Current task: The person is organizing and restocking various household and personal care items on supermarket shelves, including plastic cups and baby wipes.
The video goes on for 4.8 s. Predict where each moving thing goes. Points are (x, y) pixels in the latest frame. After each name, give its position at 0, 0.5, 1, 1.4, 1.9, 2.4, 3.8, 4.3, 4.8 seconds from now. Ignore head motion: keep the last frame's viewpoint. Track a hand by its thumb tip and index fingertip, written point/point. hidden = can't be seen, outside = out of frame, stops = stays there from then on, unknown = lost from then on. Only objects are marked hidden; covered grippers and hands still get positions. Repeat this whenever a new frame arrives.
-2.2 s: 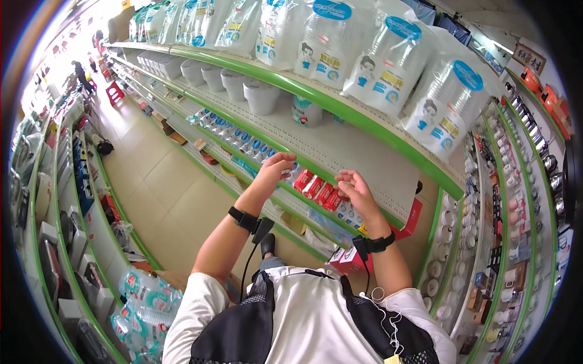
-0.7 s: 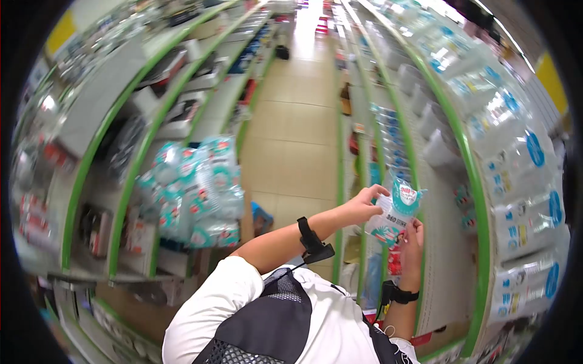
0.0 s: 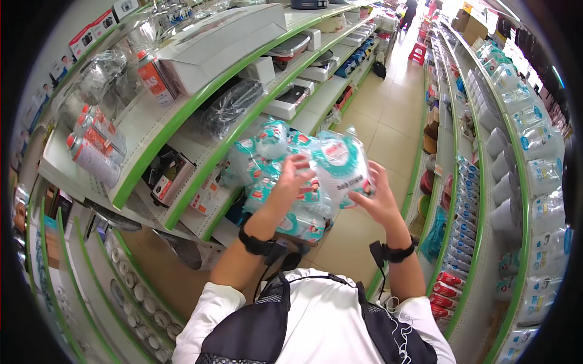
teal pack of plastic cups: (340, 167) (260, 143) (257, 156) (258, 154) (266, 142) stops
teal pack of plastic cups: (504, 288) (504, 288) (504, 288) (504, 288) (504, 288) (504, 288) (504, 288) (505, 266) (488, 276)
left hand: (312, 170)/(304, 155) (227, 139)/(229, 141) (230, 154)/(233, 156) (229, 152)/(233, 154) (231, 156)/(228, 150) (291, 151)/(298, 152) (490, 245)/(491, 247) (484, 230)/(486, 233) (472, 259)/(474, 257)
right hand: (350, 192)/(367, 161) (261, 139)/(263, 114) (253, 147)/(253, 128) (251, 144)/(252, 125) (269, 139)/(273, 123) (371, 179)/(379, 168) (501, 289)/(507, 294) (512, 277)/(512, 282) (497, 288)/(492, 279)

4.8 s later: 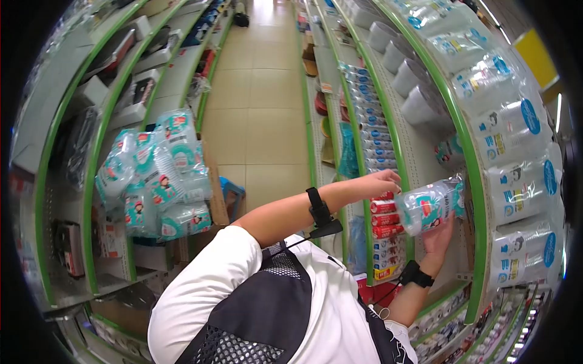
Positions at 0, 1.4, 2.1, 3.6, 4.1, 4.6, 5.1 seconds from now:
teal pack of plastic cups: (430, 206) (227, 41) (160, 54) (99, 127) stops
left hand: (397, 187)/(400, 180) (227, 47)/(225, 51) (165, 49)/(161, 57) (118, 92)/(114, 117) (193, 50)/(185, 61) (382, 64)/(384, 73) (424, 88)/(428, 100)
right hand: (453, 207)/(441, 195) (243, 46)/(239, 43) (178, 44)/(167, 48) (110, 89)/(99, 93) (151, 41)/(141, 51) (335, 44)/(343, 56) (426, 110)/(431, 122)

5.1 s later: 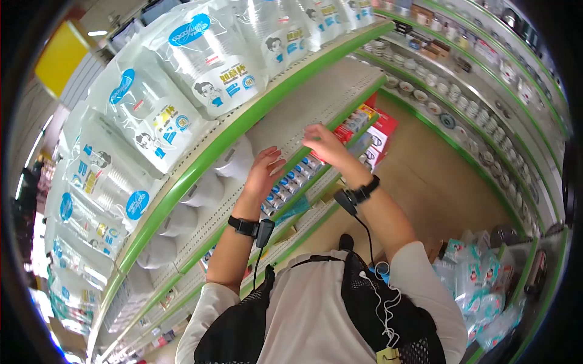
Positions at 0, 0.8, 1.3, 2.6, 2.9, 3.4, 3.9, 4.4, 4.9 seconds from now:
teal pack of plastic cups: hidden hidden (293, 119) (472, 321) (471, 315) (459, 317) (459, 317) hidden hidden
left hand: (273, 158)/(276, 148) (259, 169)/(261, 160) (264, 171)/(268, 157) (474, 317)/(485, 304) (473, 310)/(484, 299) (471, 300)/(476, 292) (419, 276)/(425, 271) (243, 304)/(253, 299) (171, 334)/(173, 331)
right hand: (303, 142)/(305, 132) (241, 114)/(246, 99) (297, 104)/(309, 101) (475, 333)/(476, 333) (471, 331)/(471, 327) (472, 339)/(472, 336) (472, 348)/(477, 341) (400, 347)/(405, 337) (266, 348)/(267, 340)

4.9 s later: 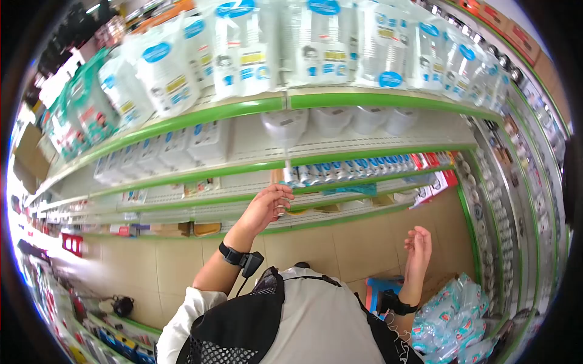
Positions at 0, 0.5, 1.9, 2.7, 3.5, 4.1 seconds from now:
left hand: (281, 191)/(288, 188) (213, 281)/(218, 276) (102, 327)/(102, 323) (77, 287)/(78, 284) (66, 262)/(67, 259) (62, 252)/(63, 249)
right hand: (419, 232)/(416, 227) (358, 255)/(351, 250) (116, 286)/(117, 284) (82, 244)/(84, 244) (69, 208)/(72, 208) (84, 156)/(93, 157)

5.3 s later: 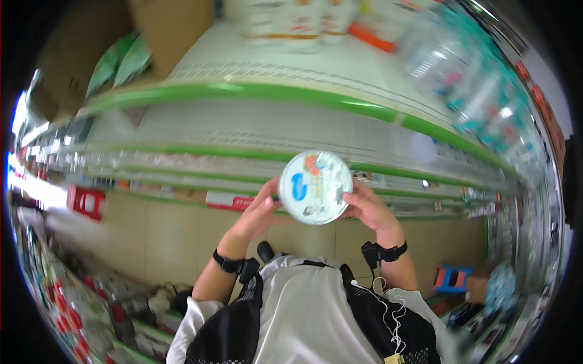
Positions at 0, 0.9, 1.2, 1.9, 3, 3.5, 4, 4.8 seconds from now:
round white lidded plastic tub: (315, 187) (468, 262) (482, 263) (498, 252) (517, 219) (519, 209) (524, 195) (523, 176)
left hand: (271, 195)/(286, 175) (479, 253)/(470, 249) (492, 252)/(484, 251) (504, 243)/(498, 245) (522, 211)/(517, 212) (523, 203)/(520, 204) (528, 192)/(525, 193) (527, 175)/(524, 175)
right hand: (347, 190)/(337, 174) (479, 275)/(473, 271) (489, 275)/(486, 272) (505, 262)/(501, 261) (522, 227)/(519, 225) (525, 217)/(522, 215) (528, 203)/(527, 201) (527, 183)/(527, 182)

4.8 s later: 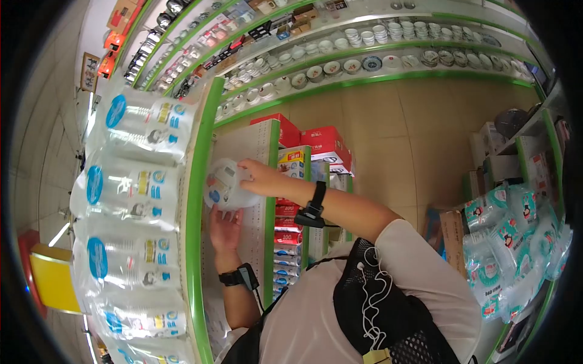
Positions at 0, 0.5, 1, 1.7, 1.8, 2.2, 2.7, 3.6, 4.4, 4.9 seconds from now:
round white lidded plastic tub: (229, 185) (217, 154) hidden hidden hidden hidden hidden hidden hidden hidden
left hand: (215, 204)/(222, 198) (203, 171)/(207, 169) (199, 201)/(200, 193) outside outside outside outside unknown
right hand: (242, 182)/(240, 163) (228, 153)/(223, 142) (229, 181)/(224, 179) outside outside outside outside outside outside outside

